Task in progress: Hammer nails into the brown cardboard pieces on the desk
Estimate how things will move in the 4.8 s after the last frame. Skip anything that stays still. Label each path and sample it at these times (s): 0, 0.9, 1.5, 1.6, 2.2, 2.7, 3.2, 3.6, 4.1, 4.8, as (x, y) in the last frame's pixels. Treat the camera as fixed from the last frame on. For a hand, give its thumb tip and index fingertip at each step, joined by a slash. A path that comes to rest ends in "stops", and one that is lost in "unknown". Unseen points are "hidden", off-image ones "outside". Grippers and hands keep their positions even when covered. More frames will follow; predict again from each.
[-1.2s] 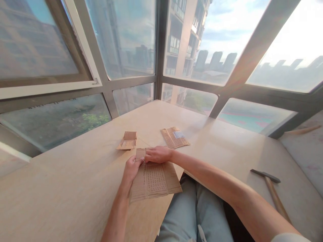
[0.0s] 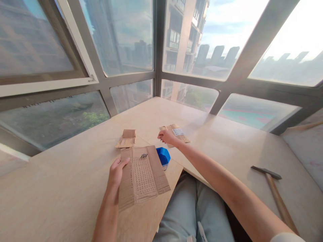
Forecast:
perforated brown cardboard sheet: (143, 175) (146, 173) (151, 175) (150, 175) (152, 174) (152, 174) (153, 174) (153, 172) stops
left hand: (130, 158)/(130, 157) (134, 158)/(133, 158) (142, 156)/(139, 157) (144, 157)/(140, 157) (144, 156)/(139, 154) (144, 157)/(139, 154) (145, 155)/(139, 154) stops

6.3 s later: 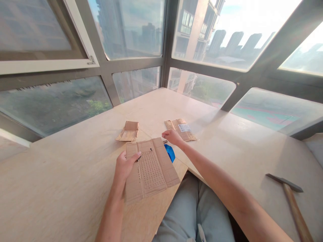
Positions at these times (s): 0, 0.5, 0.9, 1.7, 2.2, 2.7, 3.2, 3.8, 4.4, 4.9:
perforated brown cardboard sheet: (150, 169) (152, 172) (152, 172) (150, 168) (153, 173) (145, 169) (150, 172) (157, 170) (200, 170) (237, 166)
blue plastic block: (170, 153) (173, 159) (172, 156) (171, 156) (170, 147) (169, 153) (169, 154) hidden hidden hidden
small black nail: (138, 159) (141, 159) (140, 160) (137, 156) (138, 158) (150, 131) (163, 138) hidden hidden hidden
small black nail: (151, 150) (152, 150) (155, 141) hidden hidden hidden hidden hidden hidden hidden
left hand: (140, 153)/(136, 151) (143, 152)/(138, 151) (142, 152)/(137, 151) (139, 150)/(135, 150) (139, 152)/(138, 152) (129, 152)/(129, 152) (137, 153)/(136, 152) (145, 152)/(143, 151) (186, 151)/(182, 146) (229, 156)/(225, 149)
right hand: (163, 135)/(161, 137) (152, 151)/(152, 153) (155, 138)/(153, 141) (153, 136)/(150, 136) (141, 157)/(146, 160) (152, 134)/(151, 133) (166, 139)/(165, 140) (173, 144)/(168, 148) (212, 157)/(206, 150) (255, 167)/(248, 158)

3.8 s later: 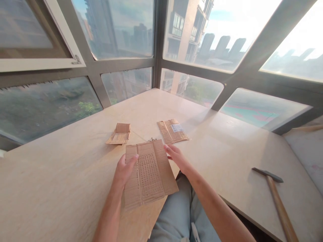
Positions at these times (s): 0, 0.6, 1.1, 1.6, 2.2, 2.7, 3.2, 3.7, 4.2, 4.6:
perforated brown cardboard sheet: (149, 173) (192, 169) (226, 163) (227, 162) (231, 162) stops
small black nail: hidden (148, 145) (148, 145) (148, 145) (148, 145) (151, 146) (155, 154) stops
left hand: (137, 155)/(134, 154) (177, 151)/(174, 147) (218, 154)/(214, 147) (216, 148)/(209, 143) (151, 149)/(147, 142) (145, 145)/(144, 145) (143, 144)/(143, 145) (155, 148)/(154, 148) (152, 146)/(150, 145) (151, 145)/(149, 146)
right hand: (164, 145)/(159, 149) (202, 156)/(197, 149) (241, 162)/(236, 154) (246, 158)/(244, 153) (234, 237)/(226, 232) (220, 219)/(213, 216) (238, 238)/(229, 232) outside/(240, 241) outside outside/(244, 240)

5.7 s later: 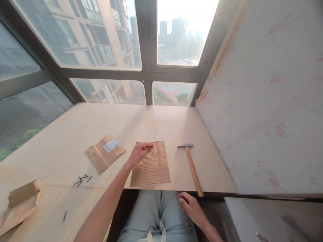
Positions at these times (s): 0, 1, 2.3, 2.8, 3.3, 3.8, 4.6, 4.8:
wooden-handled hammer: (193, 168) (192, 166) hidden (188, 168) (168, 173) stops
right hand: (180, 198)/(177, 200) (194, 170)/(193, 166) unknown

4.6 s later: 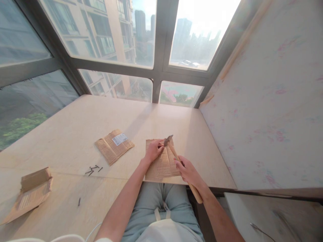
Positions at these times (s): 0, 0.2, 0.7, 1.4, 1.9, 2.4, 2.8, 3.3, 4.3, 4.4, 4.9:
wooden-handled hammer: (181, 165) (181, 166) (186, 169) (184, 173) (186, 177) (190, 180) (195, 181) (194, 179) (193, 179) (193, 179) (185, 166)
small black nail: (79, 201) (79, 201) (79, 201) (75, 204) (87, 189) (146, 143) (163, 140) (164, 144) stops
left hand: (163, 147)/(165, 141) (163, 147)/(165, 141) (151, 147)/(150, 138) (74, 207)/(69, 207) (87, 189)/(87, 189) (147, 146)/(146, 144) (162, 143)/(163, 141) (163, 144)/(166, 143) stops
right hand: (174, 161)/(174, 164) (174, 161)/(173, 164) (180, 164)/(178, 164) (179, 172)/(177, 168) (181, 176)/(179, 171) (186, 178)/(183, 173) (191, 177)/(188, 173) (190, 176)/(187, 172) (188, 176)/(187, 173) (188, 175)/(186, 172) (180, 164)/(177, 162)

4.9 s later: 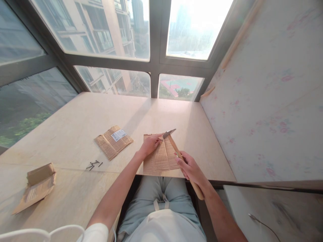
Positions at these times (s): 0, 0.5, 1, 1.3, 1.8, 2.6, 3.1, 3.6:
left hand: (160, 141)/(163, 137) (160, 142)/(160, 131) (160, 142)/(160, 132) (159, 142)/(160, 133) (159, 142)/(161, 135) (159, 141)/(161, 139) (160, 142)/(161, 139) (160, 141)/(162, 136)

